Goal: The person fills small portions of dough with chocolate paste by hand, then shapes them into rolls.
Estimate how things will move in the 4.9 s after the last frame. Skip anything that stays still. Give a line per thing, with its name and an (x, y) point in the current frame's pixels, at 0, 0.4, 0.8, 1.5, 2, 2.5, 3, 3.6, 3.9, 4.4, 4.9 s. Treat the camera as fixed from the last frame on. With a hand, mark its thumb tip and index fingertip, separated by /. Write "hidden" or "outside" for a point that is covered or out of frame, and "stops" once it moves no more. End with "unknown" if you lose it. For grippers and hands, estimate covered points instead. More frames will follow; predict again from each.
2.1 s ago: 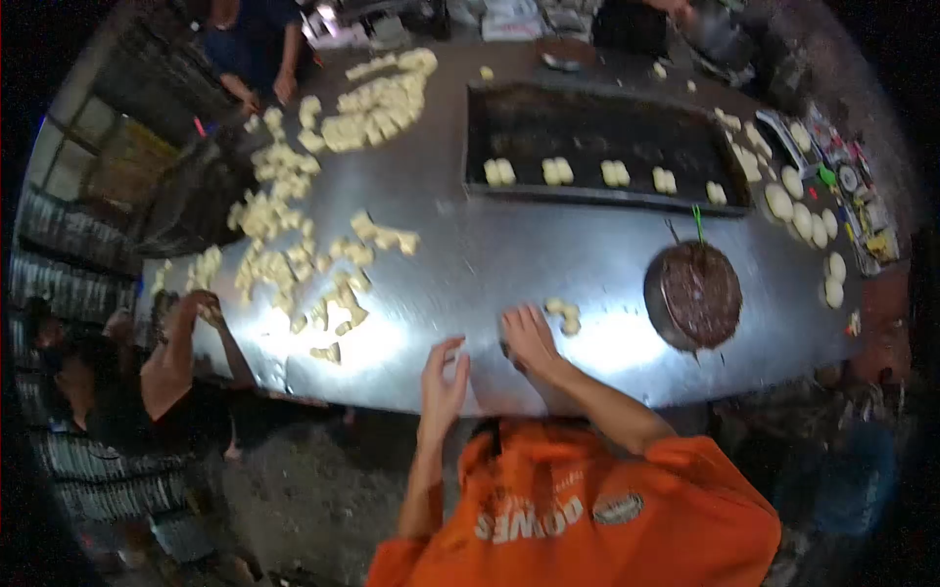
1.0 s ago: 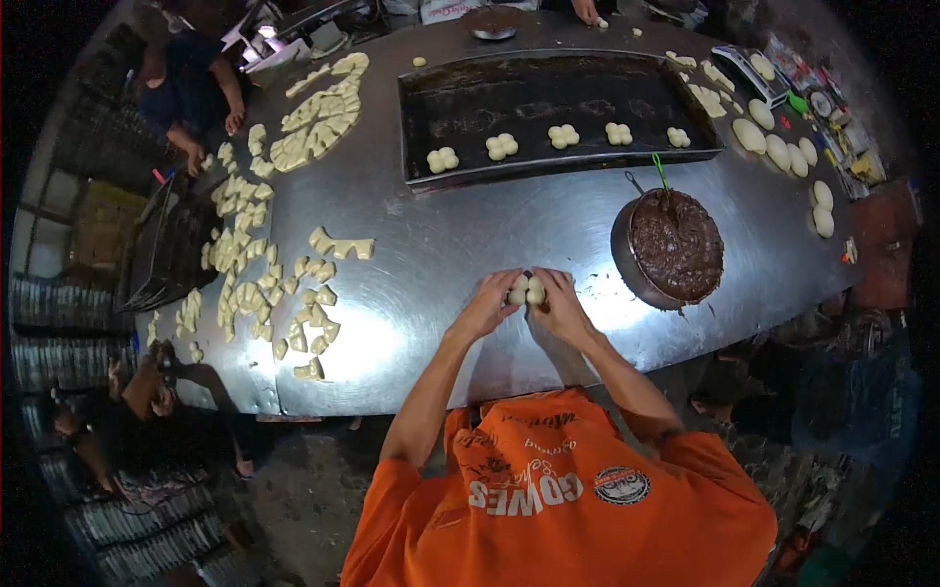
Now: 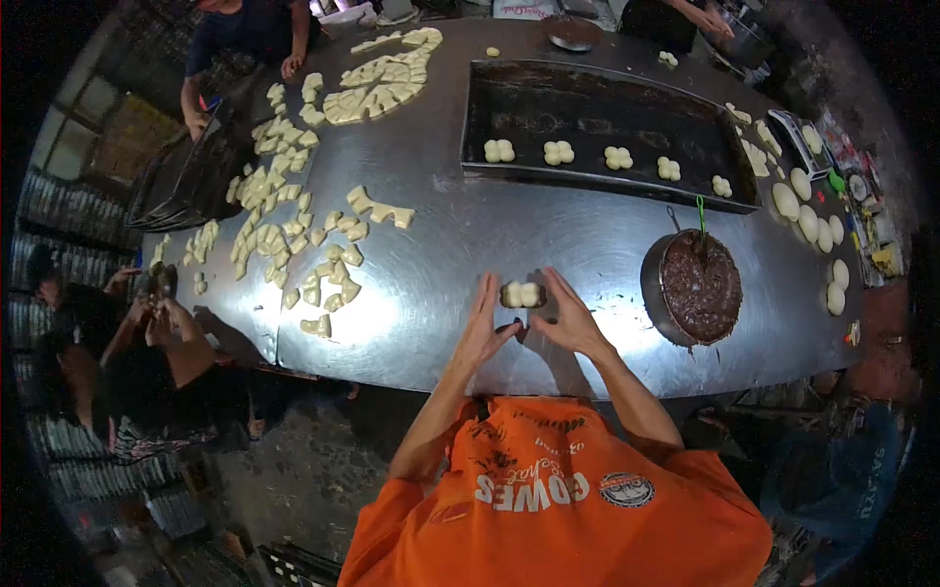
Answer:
four-ball dough roll: (521, 295) (521, 294) (521, 293) (499, 94) stops
dough piece: (380, 210) (380, 210) (380, 210) (380, 207) (396, 173) (550, 314) (527, 334) (480, 308) (409, 309) hidden hidden
dough piece: hidden hidden hidden hidden hidden (378, 274) (405, 269) stops
dough piece: hidden hidden hidden hidden hidden hidden (555, 262) (466, 230) stops
dough piece: hidden hidden hidden hidden hidden hidden hidden hidden (616, 335) (535, 395) (520, 389)
left hand: (515, 316)/(503, 273) (486, 307)/(451, 269) (407, 259)/(392, 244) (362, 199)/(355, 201) (395, 197)/(377, 187) (365, 265)/(369, 252) (512, 320)/(516, 314) (476, 313)/(468, 295) (418, 310)/(403, 294) (447, 335)/(431, 327) (445, 318)/(435, 313)
right hand: (536, 316)/(543, 274) (527, 319)/(538, 276) (512, 299)/(514, 277) (495, 102)/(495, 87) (450, 192)/(446, 158) (526, 297)/(524, 294) (564, 268)/(552, 253) (482, 328)/(476, 296) (508, 331)/(499, 327) (522, 347)/(526, 328) (519, 331)/(517, 320)

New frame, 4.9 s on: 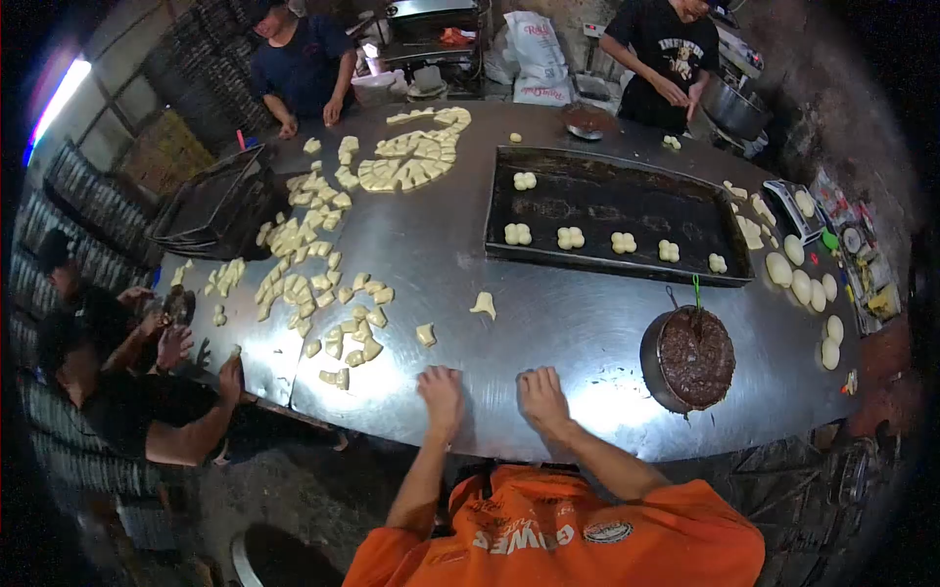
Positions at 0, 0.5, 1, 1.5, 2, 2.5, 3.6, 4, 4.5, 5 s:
dough piece: (483, 305) (483, 305) (483, 305) (478, 306) hidden hidden (530, 353) (551, 385) (576, 357) (603, 403)
dough piece: (545, 408) (551, 401) (557, 395) (497, 341) stops
left hand: (458, 384)/(449, 378) (457, 399)/(448, 394) (458, 389)/(451, 381) (434, 338)/(428, 323) (453, 389)/(445, 382) (468, 392)/(460, 386) (464, 364)/(456, 356) (528, 350)/(545, 341) (569, 359)/(570, 350) (595, 393)/(595, 390)
right hand: (527, 399)/(526, 389) (533, 412)/(528, 400) (548, 395)/(553, 380) (481, 308)/(478, 292) (533, 392)/(537, 386) (527, 402)/(526, 393) (531, 372)/(538, 358) (550, 383)/(548, 374) (576, 364)/(575, 347) (622, 402)/(612, 391)

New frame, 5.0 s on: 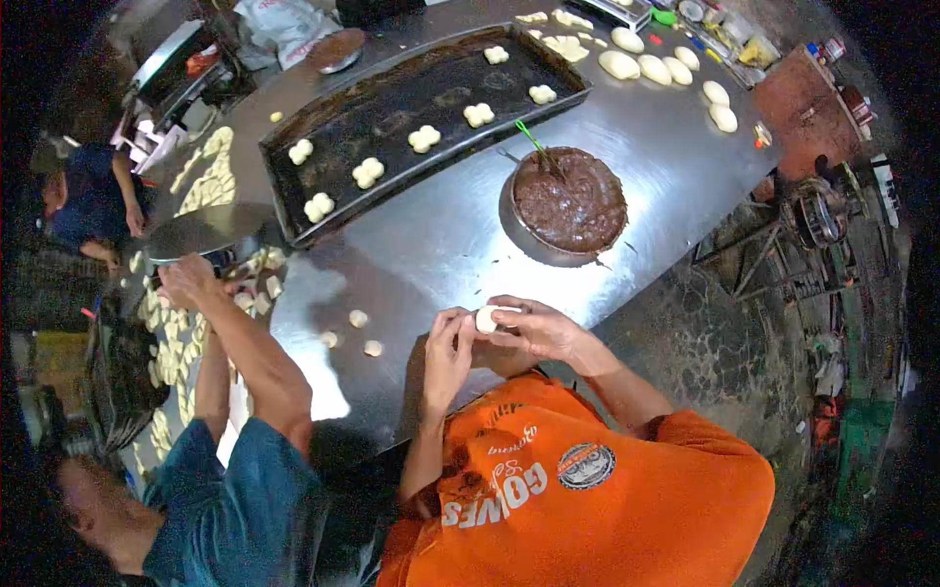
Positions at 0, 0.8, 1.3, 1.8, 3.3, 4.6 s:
dough piece: (373, 348) (373, 348) (373, 348) (373, 348) (374, 349) (417, 311)
dough piece: (488, 318) (563, 245) (460, 283) (431, 313) hidden (418, 295)
left hand: (467, 318)/(470, 312) (501, 289)/(498, 268) (409, 289)/(423, 260) (430, 327)/(421, 298) (370, 358)/(362, 336) (413, 320)/(399, 305)
right hand: (502, 310)/(487, 301) (569, 239)/(555, 237) (483, 294)/(470, 268) (443, 307)/(437, 296) (424, 334)/(421, 328) (420, 314)/(408, 298)

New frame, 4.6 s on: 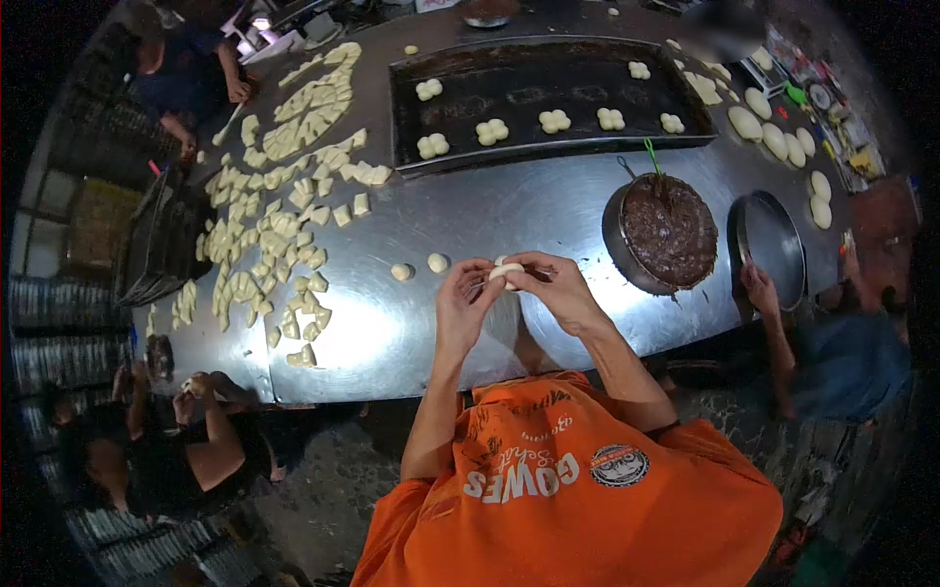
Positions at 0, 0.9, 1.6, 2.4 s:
dough piece: (507, 274) (668, 275) (556, 276) (504, 294)
left hand: (502, 281)/(493, 263) (569, 278)/(565, 261) (530, 268)/(528, 244) (494, 297)/(500, 277)
right hand: (512, 278)/(503, 259) (669, 277)/(666, 269) (583, 278)/(570, 265) (515, 295)/(509, 281)

